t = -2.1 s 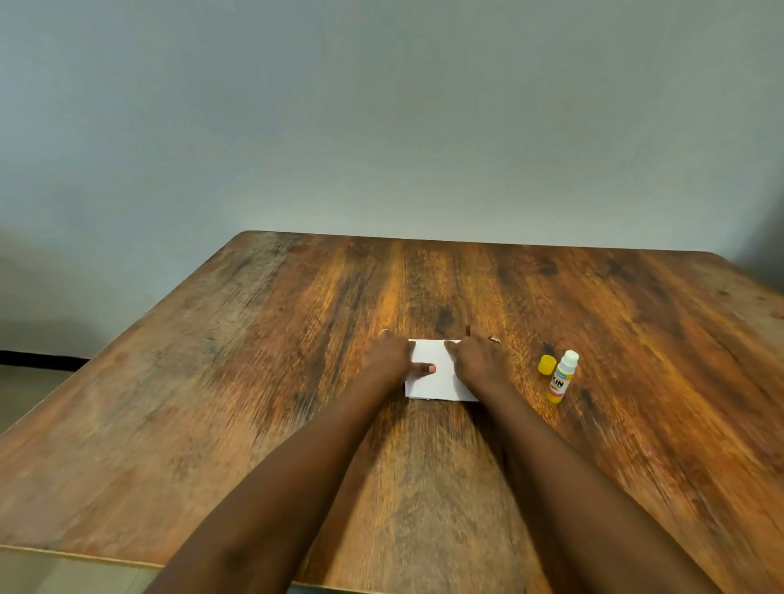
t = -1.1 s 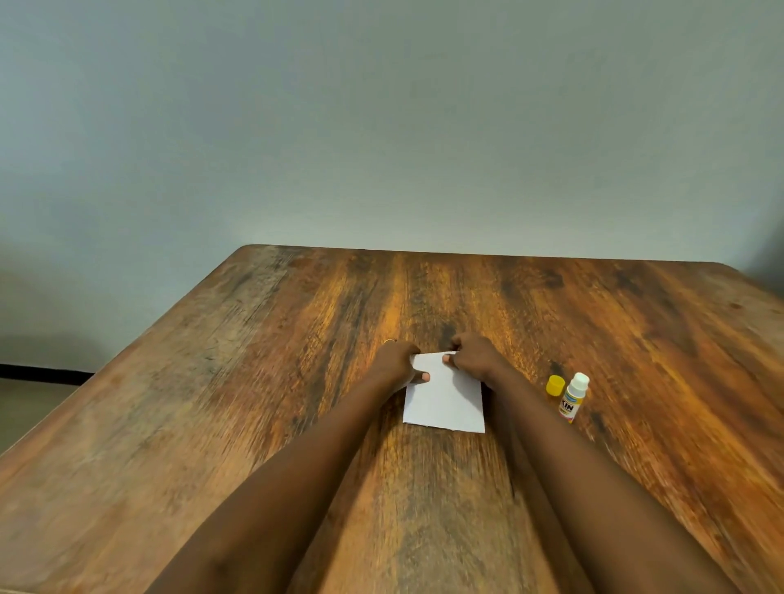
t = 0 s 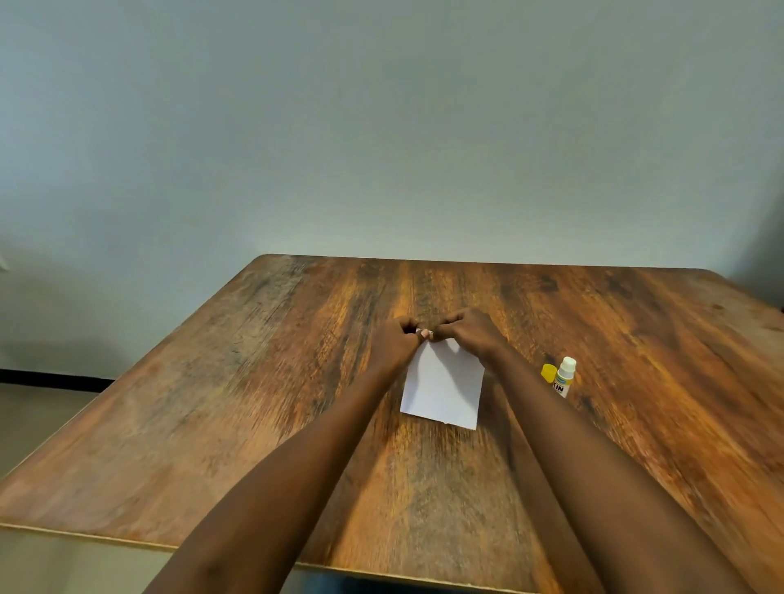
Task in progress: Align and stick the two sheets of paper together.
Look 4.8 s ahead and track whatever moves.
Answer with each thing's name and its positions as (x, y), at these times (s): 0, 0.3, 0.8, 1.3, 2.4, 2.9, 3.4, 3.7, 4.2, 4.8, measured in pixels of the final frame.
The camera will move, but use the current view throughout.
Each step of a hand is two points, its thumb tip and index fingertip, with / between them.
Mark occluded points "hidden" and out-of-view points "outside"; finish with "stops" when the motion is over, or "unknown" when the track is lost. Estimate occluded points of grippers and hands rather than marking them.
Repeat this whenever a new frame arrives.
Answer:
white paper sheets: (443, 381) (444, 382) (439, 378) (439, 381) (427, 385) (421, 385) (419, 389) (410, 384) stops
left hand: (425, 329)/(424, 335) (415, 333)/(417, 336) (405, 333)/(411, 336) (426, 334)/(424, 340) (416, 337)/(416, 342) (424, 331)/(424, 341) (412, 327)/(417, 341) (422, 326)/(420, 337) (400, 325)/(408, 331) (426, 344)/(428, 322)
right hand: (430, 330)/(430, 338) (427, 333)/(425, 337) (433, 336)/(433, 340) (436, 339)/(440, 345) (450, 345)/(452, 349) (442, 340)/(442, 343) (440, 353)/(442, 361) (433, 352)/(440, 360) (432, 358)/(437, 368) (435, 362)/(437, 370)

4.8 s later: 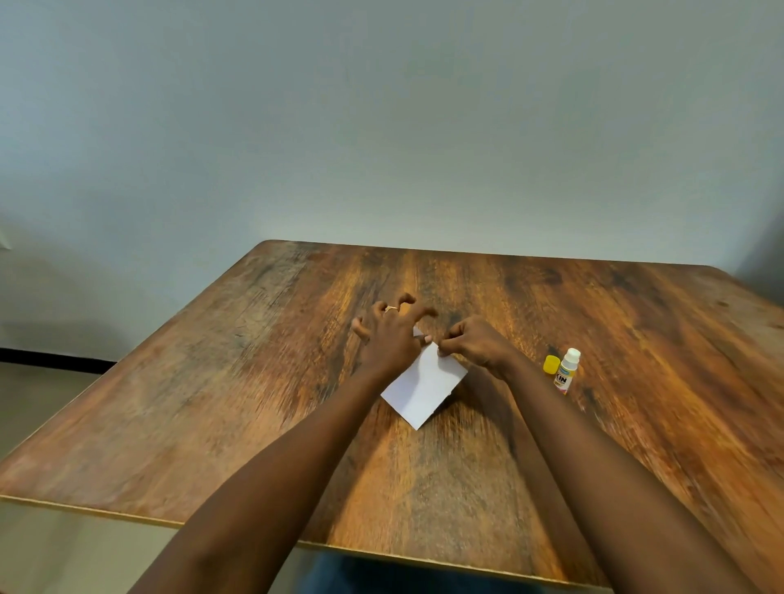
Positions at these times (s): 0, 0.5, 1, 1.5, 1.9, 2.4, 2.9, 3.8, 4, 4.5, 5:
white paper sheets: (416, 376) (412, 372) (409, 367) (398, 362) (405, 366) (398, 363) (397, 358) (402, 355) stops
left hand: (430, 332)/(433, 311) (414, 330)/(415, 334) (434, 333)/(428, 329) (410, 324)/(407, 325) (428, 320)/(427, 321) (414, 310)/(419, 318) (423, 307)/(419, 315) (426, 316)/(425, 311) (420, 313)/(417, 310) (408, 312)/(415, 309) (417, 310)/(420, 309)
right hand: (439, 350)/(441, 358) (444, 346)/(446, 353) (444, 342)/(455, 353) (439, 331)/(437, 335) (434, 332)/(439, 344) (429, 337)/(434, 349) (429, 338)/(430, 346) (434, 331)/(438, 338) (435, 329)/(435, 339) (435, 324)/(438, 331) (426, 318)/(426, 325)

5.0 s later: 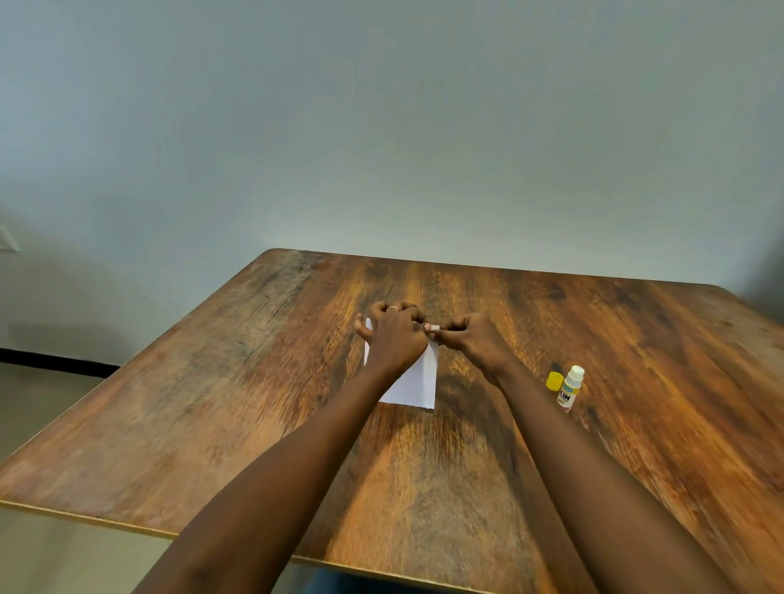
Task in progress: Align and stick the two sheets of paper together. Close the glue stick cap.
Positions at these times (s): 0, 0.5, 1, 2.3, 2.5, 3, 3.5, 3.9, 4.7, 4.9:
white paper sheets: (402, 364) (398, 361) (399, 354) (394, 357) (398, 358) (408, 368) (406, 381) stops
glue stick: (570, 389) (570, 389) (570, 389) (570, 389) (570, 389) (570, 389) (570, 389) (570, 389) (570, 383) (541, 366)
left hand: (420, 323)/(424, 322) (412, 315)/(415, 319) (427, 314)/(424, 307) (404, 319)/(406, 321) (396, 318)/(402, 316) (402, 328)/(403, 331) (404, 372)/(405, 359) (422, 365)/(434, 352) (565, 386)/(567, 382) (536, 369)/(536, 365)
right hand: (430, 331)/(429, 338) (428, 346)/(424, 349) (431, 344)/(427, 345) (441, 343)/(445, 352) (439, 337)/(441, 348) (437, 354)/(438, 357) (435, 365)/(437, 371) (473, 372)/(474, 387) (604, 388)/(596, 396) (565, 383)/(561, 387)

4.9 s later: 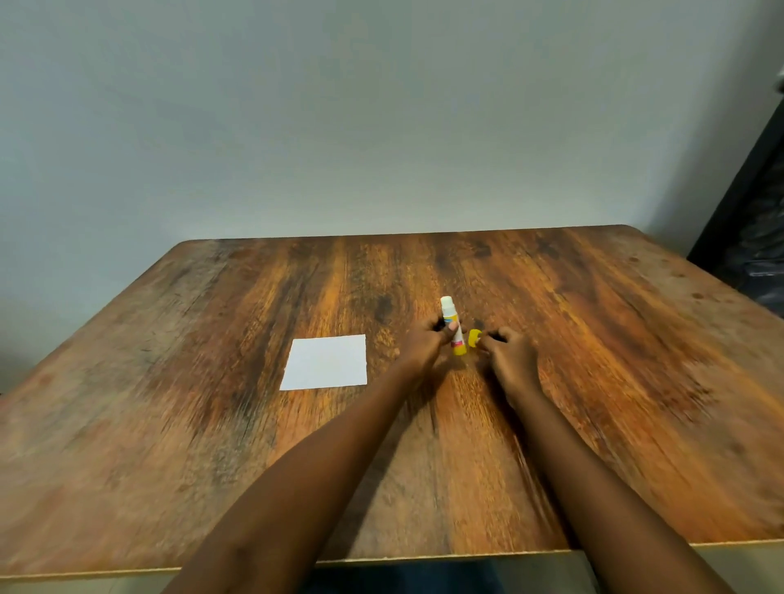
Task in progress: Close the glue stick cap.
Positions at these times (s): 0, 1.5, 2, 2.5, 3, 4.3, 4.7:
glue stick: (452, 326) (352, 299) (348, 295) (354, 289) (351, 291) (352, 293) (345, 289)
left hand: (452, 329)/(454, 325) (356, 300)/(365, 300) (355, 292)/(362, 293) (362, 291)/(361, 284) (358, 288)/(358, 284) stops
right hand: (480, 338)/(476, 343) (356, 335)/(359, 337) (346, 319)/(344, 325) (344, 314)/(365, 312) (344, 316)/(357, 316) (347, 324)/(361, 322) (348, 313)/(343, 318)

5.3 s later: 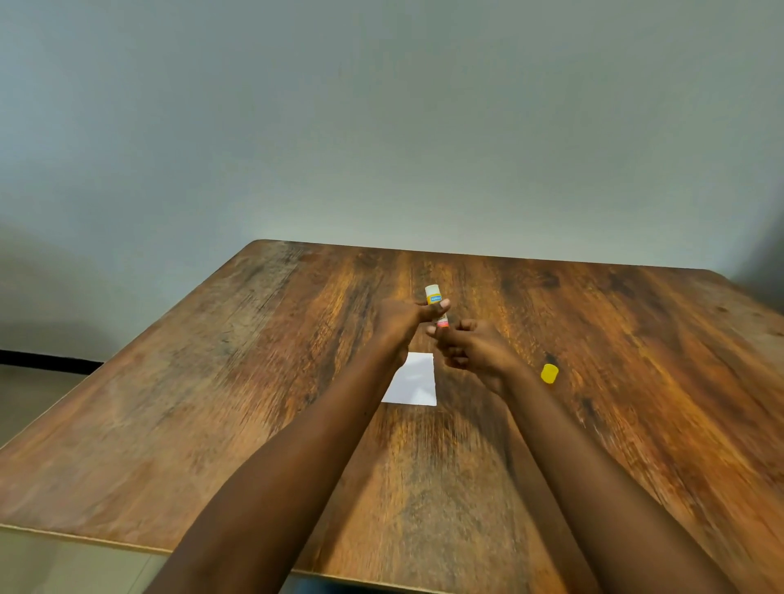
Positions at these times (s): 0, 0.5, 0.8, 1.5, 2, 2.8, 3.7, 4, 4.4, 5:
glue stick: (437, 310) (441, 320) (444, 318) (450, 321) (458, 329) (464, 336) (466, 338) (462, 333) (459, 337) (453, 336)
yellow glue stick cap: (549, 374) (549, 374) (549, 374) (549, 374) (549, 374) hidden (488, 312) (482, 312) (477, 318) (467, 319)
left hand: (447, 306)/(437, 307) (444, 312)/(434, 313) (451, 310)/(438, 313) (456, 316)/(447, 318) (466, 321)/(458, 323) (464, 325)/(468, 319) (464, 335)/(479, 347) (460, 330)/(474, 348) (455, 330)/(467, 353) (446, 331)/(460, 352)
right hand: (427, 331)/(433, 338) (432, 346)/(435, 345) (431, 341)/(439, 343) (438, 341)/(444, 347) (441, 353)/(459, 357) (547, 360)/(535, 370) (483, 313)/(484, 302) (481, 315)/(483, 309) (478, 318)/(477, 310) (470, 319)/(464, 310)

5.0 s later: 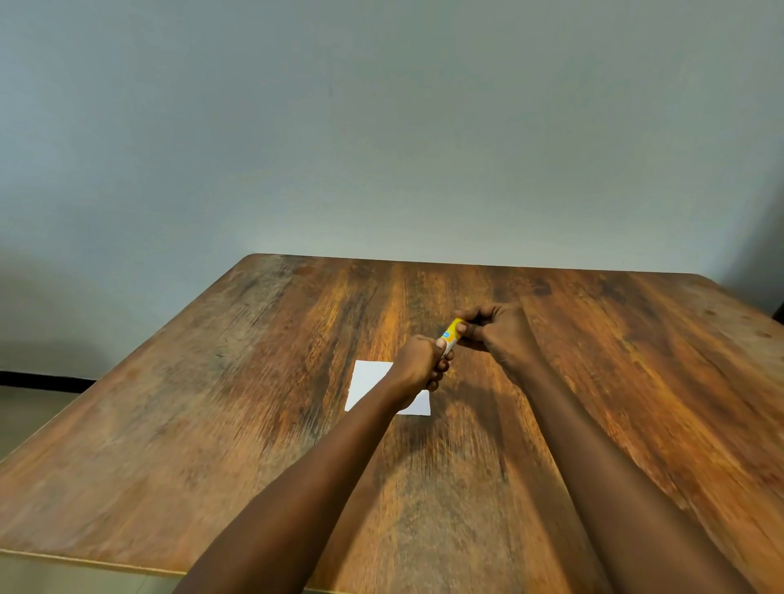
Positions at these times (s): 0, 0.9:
glue stick: (445, 345) (475, 362)
yellow glue stick cap: (457, 328) (480, 342)
left hand: (438, 341)/(452, 361) (418, 379)/(397, 361)
right hand: (461, 327)/(455, 319) (473, 353)/(475, 337)

